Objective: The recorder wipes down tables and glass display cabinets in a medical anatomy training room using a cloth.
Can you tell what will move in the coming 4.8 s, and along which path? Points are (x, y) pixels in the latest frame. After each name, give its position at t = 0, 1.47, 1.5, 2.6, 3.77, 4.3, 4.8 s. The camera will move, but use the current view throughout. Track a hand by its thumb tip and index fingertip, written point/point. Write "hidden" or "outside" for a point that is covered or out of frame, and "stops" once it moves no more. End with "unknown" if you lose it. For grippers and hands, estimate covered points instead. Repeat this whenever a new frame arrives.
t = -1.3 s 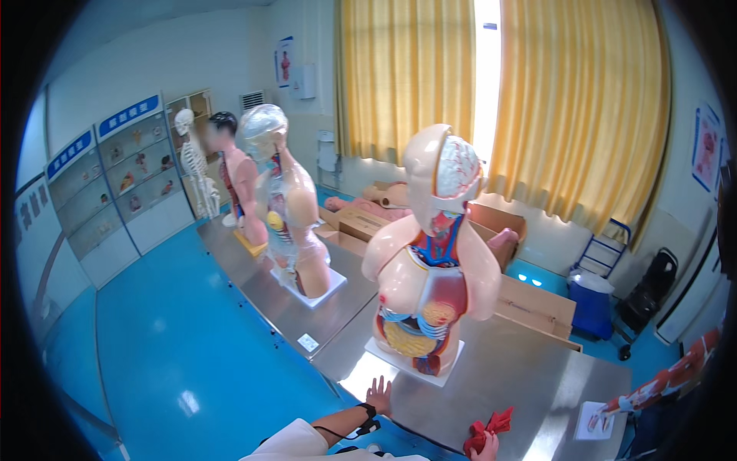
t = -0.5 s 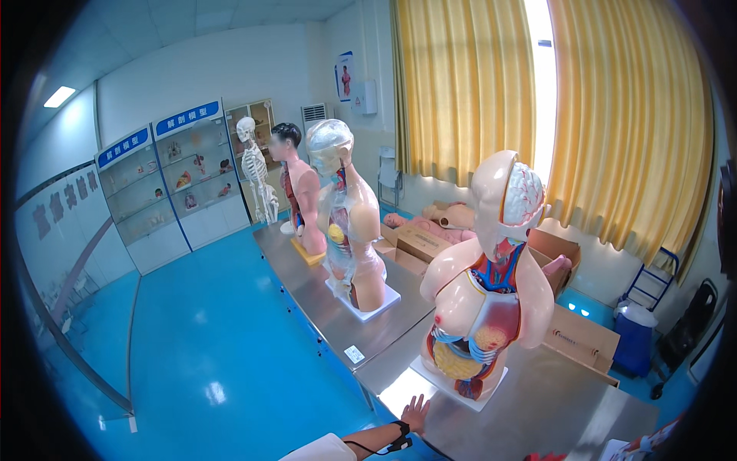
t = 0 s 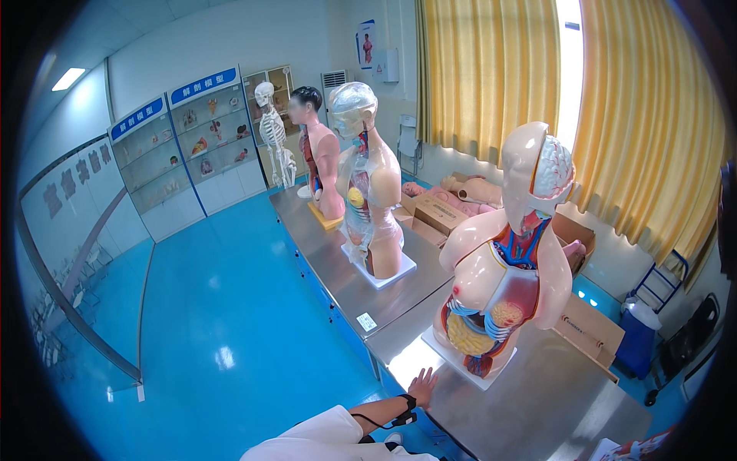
red cloth: hidden (524, 457) (527, 459) outside (529, 446) (510, 429) (526, 444)
right hand: outside outside outside outside (510, 460)/(526, 454) (490, 450)/(506, 437) (504, 456)/(523, 448)

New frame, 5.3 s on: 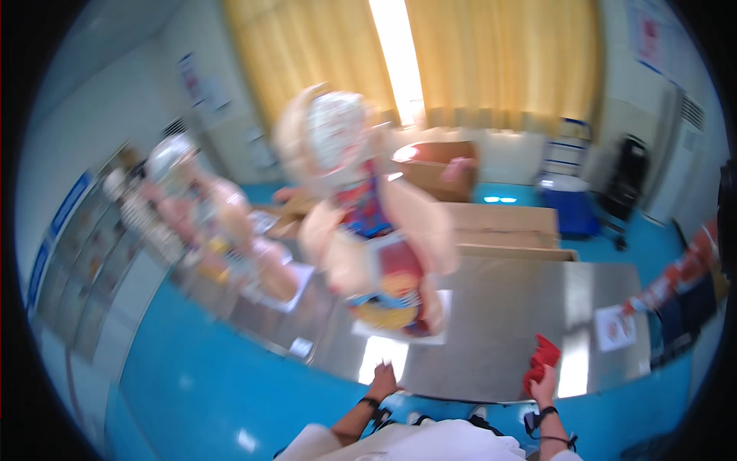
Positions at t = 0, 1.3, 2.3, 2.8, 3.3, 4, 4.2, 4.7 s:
red cloth: (541, 361) (524, 364) (558, 359) (528, 366) (545, 343) (520, 357) (491, 358) (529, 343)
right hand: (533, 380)/(544, 364) (514, 377)/(527, 360) (551, 371)/(564, 359) (517, 379)/(528, 364) (547, 372)/(559, 355) (516, 366)/(528, 352) (480, 370)/(490, 354) (529, 368)/(539, 357)

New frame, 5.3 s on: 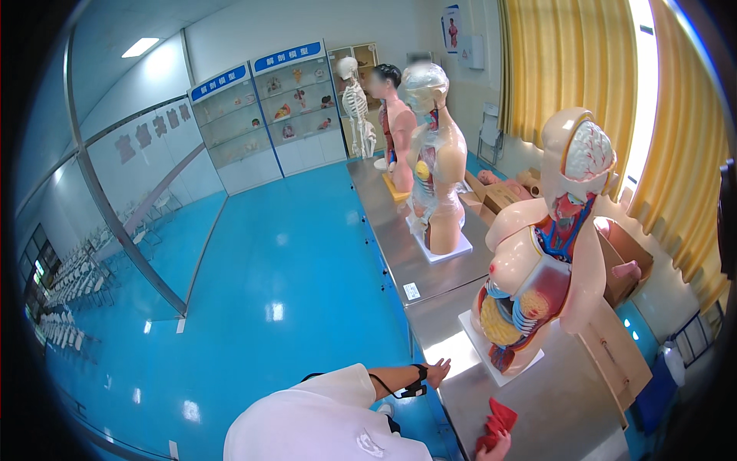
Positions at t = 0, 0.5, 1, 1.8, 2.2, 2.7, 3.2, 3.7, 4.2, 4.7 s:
red cloth: (497, 423) outside (523, 450) outside outside outside outside outside outside outside
right hand: (487, 445)/(503, 432) outside outside/(524, 459) outside outside outside outside outside outside (523, 460)/(538, 460)

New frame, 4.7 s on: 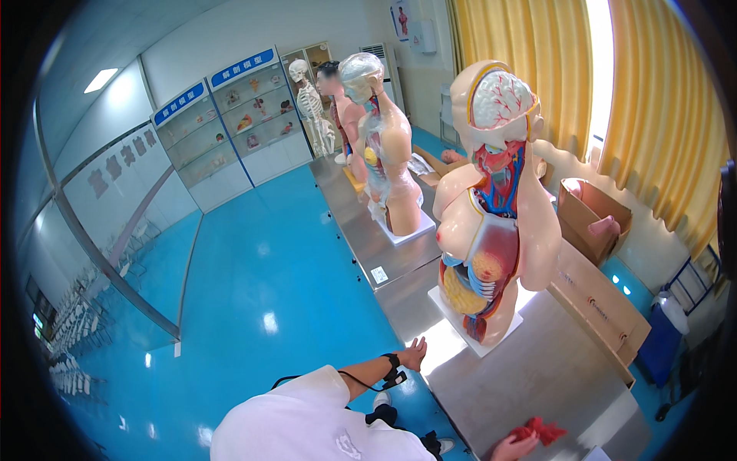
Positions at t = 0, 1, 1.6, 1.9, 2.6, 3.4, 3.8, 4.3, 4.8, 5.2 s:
red cloth: (538, 432) (467, 373) (436, 342) (405, 295) (376, 260) (352, 219) (336, 189) (346, 196) (337, 185) (338, 183)
left hand: (417, 371)/(426, 342) (428, 360)/(429, 358) (283, 395)/(286, 400) (282, 396)/(286, 402) (273, 319)/(276, 325) (292, 227)/(294, 229) (310, 193)/(313, 186) (319, 176)/(320, 165) stops
right hand: (522, 432)/(537, 430) (454, 385)/(468, 373) (427, 347)/(436, 343) (399, 305)/(406, 290) (370, 268)/(377, 254) (345, 229)/(350, 219) (329, 197)/(332, 189) (338, 202)/(344, 194) (328, 190)/(335, 184) (330, 188)/(337, 182)

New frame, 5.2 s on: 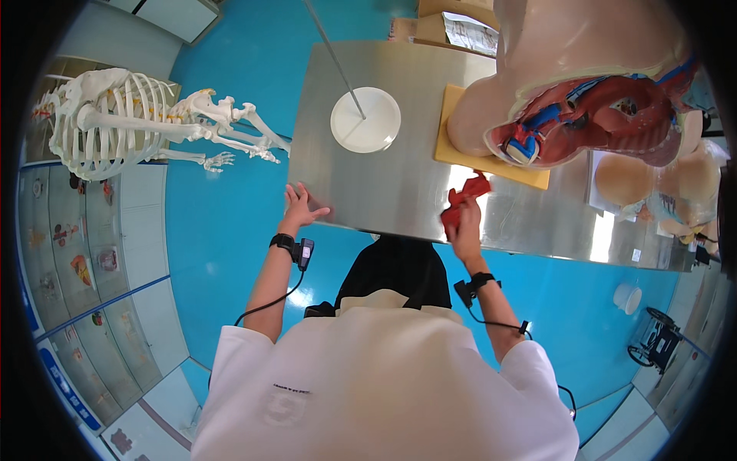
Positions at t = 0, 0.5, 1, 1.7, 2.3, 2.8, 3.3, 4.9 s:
red cloth: (463, 201) (570, 206) (529, 217) (375, 190) (328, 214) (545, 218) (521, 215) (494, 208)
left hand: (329, 212)/(297, 183) (319, 215)/(290, 185) (314, 213)/(290, 186) (291, 205)/(293, 194) (284, 200)/(294, 201) (302, 201)/(285, 195) (311, 197)/(303, 180) (290, 295)/(294, 295)
right hand: (459, 224)/(466, 204) (561, 212)/(572, 207) (522, 230)/(535, 219) (375, 213)/(379, 188) (354, 237)/(335, 219) (535, 226)/(552, 219) (503, 214)/(524, 212) (481, 210)/(512, 196)

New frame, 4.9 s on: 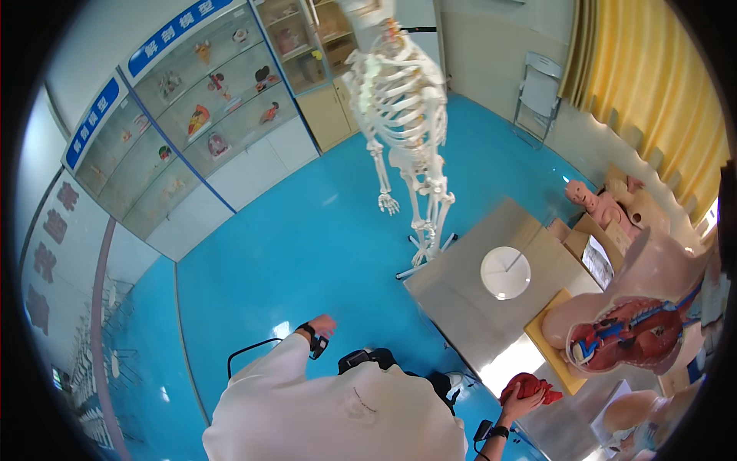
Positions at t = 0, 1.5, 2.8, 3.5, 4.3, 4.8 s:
red cloth: (529, 388) (444, 304) (390, 198) (467, 184) (515, 216) (553, 262)
left hand: (336, 325)/(336, 328) (265, 249)/(269, 254) (334, 146)/(334, 147) (438, 118)/(437, 123) (525, 141)/(521, 145) (540, 142)/(535, 144)
right hand: (520, 384)/(546, 388) (443, 301)/(453, 312) (389, 196)/(400, 203) (466, 184)/(473, 191) (512, 219)/(520, 225) (551, 265)/(555, 271)

